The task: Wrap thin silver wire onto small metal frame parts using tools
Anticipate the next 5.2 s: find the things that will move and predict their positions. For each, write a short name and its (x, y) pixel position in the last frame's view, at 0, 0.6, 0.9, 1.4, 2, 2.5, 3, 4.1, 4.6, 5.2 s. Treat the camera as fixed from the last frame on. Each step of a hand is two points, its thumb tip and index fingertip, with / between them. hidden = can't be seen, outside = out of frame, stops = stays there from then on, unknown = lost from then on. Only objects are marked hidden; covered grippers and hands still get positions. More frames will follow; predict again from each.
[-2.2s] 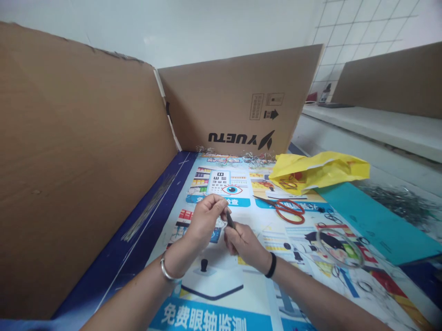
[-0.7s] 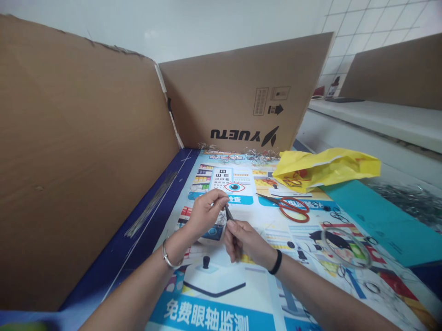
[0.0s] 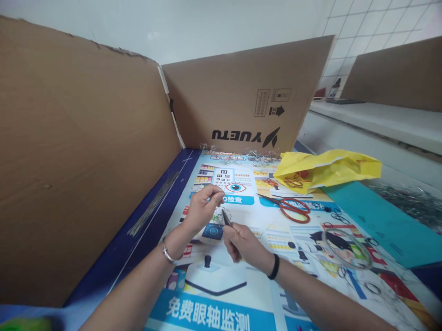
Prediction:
left hand: (222, 194)/(223, 199) (228, 200)/(229, 205) (228, 200)/(229, 205) (227, 200)/(229, 205) (226, 200)/(227, 205) (227, 201)/(227, 206) (221, 196)/(221, 202) (225, 200)/(226, 206) stops

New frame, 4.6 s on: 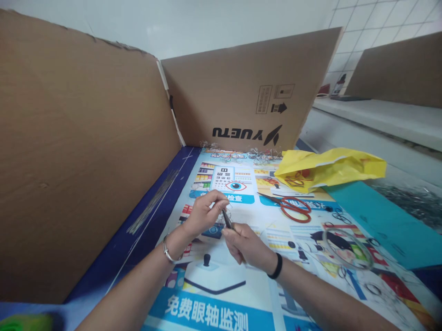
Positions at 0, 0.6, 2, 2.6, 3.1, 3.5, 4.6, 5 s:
small dark pliers: (228, 222) (229, 219) (232, 220) (231, 218) (244, 209) (256, 204) (255, 203) (248, 201)
small metal frame part with silver wire: (222, 209) (222, 208) (225, 209) (221, 207) (231, 210) (239, 209) (240, 208) (228, 201)
left hand: (226, 201)/(226, 206) (224, 200)/(225, 204) (226, 201)/(227, 204) (224, 197)/(226, 203) (229, 208)/(233, 210) (237, 204)/(236, 209) (238, 210)/(239, 213) (226, 200)/(229, 201)
right hand: (221, 229)/(233, 246) (223, 225)/(231, 247) (226, 224)/(232, 242) (226, 222)/(234, 231) (236, 211)/(237, 213) (243, 205)/(243, 210) (243, 203)/(244, 206) (241, 204)/(240, 210)

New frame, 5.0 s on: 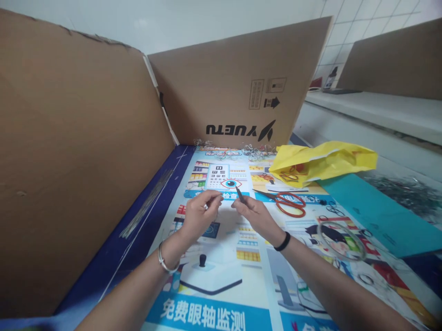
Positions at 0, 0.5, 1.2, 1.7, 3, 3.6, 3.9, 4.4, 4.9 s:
small dark pliers: (242, 199) (236, 207) (237, 207) (234, 209) (236, 209) (239, 206) (241, 202) (239, 205) (238, 205)
small metal frame part with silver wire: (222, 200) (222, 200) (218, 201) (210, 207) (212, 213) (214, 208) (214, 202) (220, 207) (222, 207)
left hand: (220, 199)/(223, 200) (220, 203)/(223, 203) (219, 203)/(221, 198) (207, 206)/(213, 202) (213, 218)/(222, 216) (217, 202)/(220, 204) (215, 196)/(218, 198) (217, 199)/(221, 201) (218, 200)/(221, 201)
right hand: (235, 203)/(235, 208) (229, 209)/(238, 219) (229, 209)/(238, 220) (229, 212)/(238, 216) (229, 212)/(238, 216) (232, 208)/(241, 215) stops

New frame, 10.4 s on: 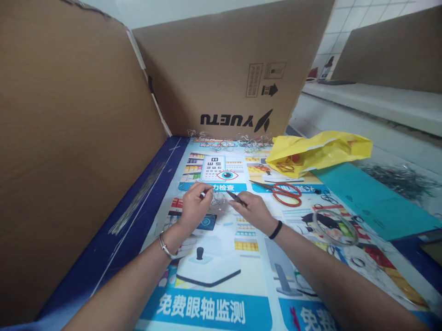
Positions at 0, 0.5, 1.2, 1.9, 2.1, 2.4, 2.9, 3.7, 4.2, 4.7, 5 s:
left hand: (211, 190)/(215, 192) (209, 191)/(213, 193) (210, 192)/(215, 194) (211, 193)/(215, 196) (212, 193)/(216, 196) (212, 193)/(216, 195) (213, 192)/(216, 194) (213, 192)/(216, 194) (213, 192)/(216, 194) (214, 195)/(219, 198) (217, 198)/(222, 201)

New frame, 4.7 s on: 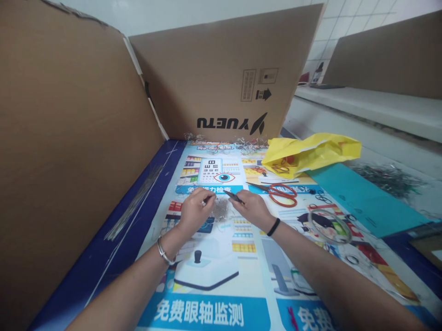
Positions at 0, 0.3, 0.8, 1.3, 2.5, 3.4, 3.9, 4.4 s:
small dark pliers: (234, 197) (231, 201) stops
left hand: (211, 197)/(216, 200) (214, 200)/(219, 204) (219, 208)/(221, 209) (221, 211)/(219, 211) (215, 210)/(218, 214) (217, 205)/(217, 211) stops

